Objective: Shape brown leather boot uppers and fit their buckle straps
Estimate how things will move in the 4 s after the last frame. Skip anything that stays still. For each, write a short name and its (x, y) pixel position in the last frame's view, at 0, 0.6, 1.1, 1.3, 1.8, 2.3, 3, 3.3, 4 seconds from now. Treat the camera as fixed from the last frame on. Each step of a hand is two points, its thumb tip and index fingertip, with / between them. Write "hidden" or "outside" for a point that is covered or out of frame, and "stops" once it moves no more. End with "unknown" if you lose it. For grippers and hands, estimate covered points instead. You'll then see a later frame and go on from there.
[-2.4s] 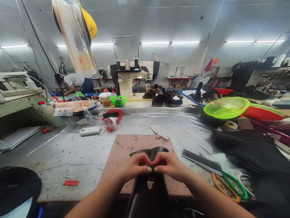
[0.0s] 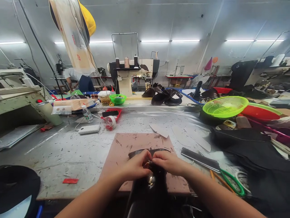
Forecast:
brown leather boot upper with gold buckle: (149, 185) (147, 182) (147, 181) (147, 181) (149, 183) (147, 182) (148, 173) (145, 164) (146, 123)
left hand: (150, 173)/(150, 163) (150, 168)/(149, 160) (153, 163)/(146, 156) (150, 161)/(145, 158) (147, 174)/(154, 174) (147, 160)/(146, 159) (124, 181)/(130, 162) unknown
right hand: (155, 162)/(157, 165) (154, 162)/(154, 161) (151, 159)/(152, 161) (151, 164)/(152, 162) (150, 162)/(150, 160) (150, 162)/(153, 159) (168, 189)/(157, 162) (162, 162)/(154, 146) (152, 147)/(142, 144)

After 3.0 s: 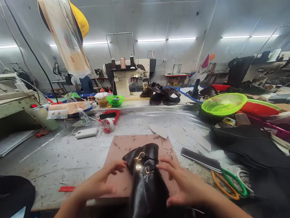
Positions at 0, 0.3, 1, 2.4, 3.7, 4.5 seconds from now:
brown leather boot upper with gold buckle: (147, 179) (144, 169) (143, 126) (145, 151) (136, 151) (136, 152)
narrow black strip: hidden hidden hidden (200, 156) (154, 175) (114, 161)
right hand: (169, 195)/(156, 167) (162, 165)/(152, 149) (150, 151)/(139, 148) (188, 154)/(184, 151) (163, 174)/(166, 176) (124, 157)/(122, 155)

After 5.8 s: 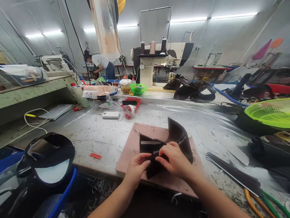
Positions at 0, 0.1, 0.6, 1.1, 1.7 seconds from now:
brown leather boot upper with gold buckle: (165, 148) (165, 148) (165, 152) (166, 151) (171, 153)
narrow black strip: (153, 156) (154, 157) (157, 162) (166, 161) (176, 161)
left hand: (152, 162)/(151, 155) (152, 163)/(150, 157) (151, 172)/(149, 171) (163, 170)/(159, 171) (174, 171)/(174, 168)
right hand: (158, 155)/(162, 159) (160, 158)/(164, 159) (165, 162)/(169, 164) (172, 162)/(175, 165) (189, 151)/(195, 149)

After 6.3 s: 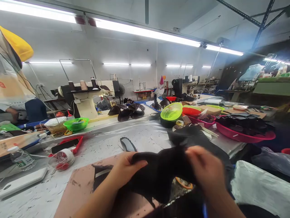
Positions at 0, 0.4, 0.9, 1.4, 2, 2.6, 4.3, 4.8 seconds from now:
brown leather boot upper with gold buckle: (111, 170) (111, 170) (111, 170) (111, 170) (111, 170) (111, 170) (78, 206) outside
black fabric boot lining: (159, 173) (151, 184) (146, 172) (151, 172) (152, 174) (159, 185) outside outside
left hand: (149, 164)/(147, 168) (140, 153)/(141, 151) (145, 163)/(145, 145) (152, 158)/(143, 134) (145, 152)/(140, 146) (141, 168)/(136, 164) outside/(94, 212) outside
right hand: (185, 149)/(183, 150) (180, 174)/(173, 183) (155, 146)/(154, 145) (158, 140)/(155, 139) (155, 148)/(154, 134) (152, 166)/(148, 158) (113, 174)/(102, 167) (101, 176)/(95, 172)

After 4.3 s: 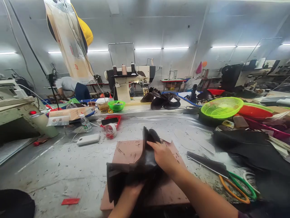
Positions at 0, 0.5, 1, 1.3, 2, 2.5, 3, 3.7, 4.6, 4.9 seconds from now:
brown leather boot upper with gold buckle: (141, 165) (132, 176) (129, 170) (156, 178) (204, 167) (196, 162) (184, 163) (175, 167) (183, 181) (198, 193)
black fabric boot lining: (129, 182) (125, 191) (121, 168) (153, 160) (185, 162) (183, 160) (175, 156) (165, 151) (167, 148) (172, 150)
left hand: (141, 177)/(141, 173) (121, 203)/(121, 197) (105, 193)/(110, 175) (135, 173)/(149, 175) (170, 162)/(183, 166) (178, 172)/(181, 171) (167, 160)/(172, 162) (158, 157)/(159, 160) (164, 156)/(159, 159) (172, 166)/(164, 169)
right hand: (157, 150)/(147, 141) (148, 148)/(141, 144) (130, 189)/(134, 189) (168, 189)/(174, 188) (202, 174)/(202, 179) (203, 172)/(206, 176) (187, 171)/(192, 175) (177, 161)/(179, 164) (178, 168)/(173, 159) (193, 182)/(178, 179)

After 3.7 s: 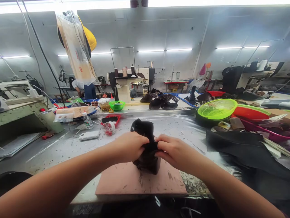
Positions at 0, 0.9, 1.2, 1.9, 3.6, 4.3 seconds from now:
brown leather boot upper with gold buckle: (147, 153) (148, 161) (150, 166) (159, 166) (168, 171) (161, 174)
black fabric boot lining: (149, 144) (149, 141) (150, 142) (159, 145) (180, 163) (178, 158)
left hand: (141, 148)/(143, 152) (145, 147)/(141, 150) (145, 152)/(141, 156) (152, 151)/(154, 156) (165, 163)/(165, 160) (171, 157)/(168, 159)
right hand: (157, 153)/(158, 155) (155, 157)/(153, 150) (161, 166)/(154, 165) (162, 156)/(162, 146) (201, 178)/(201, 182) (196, 172)/(185, 167)

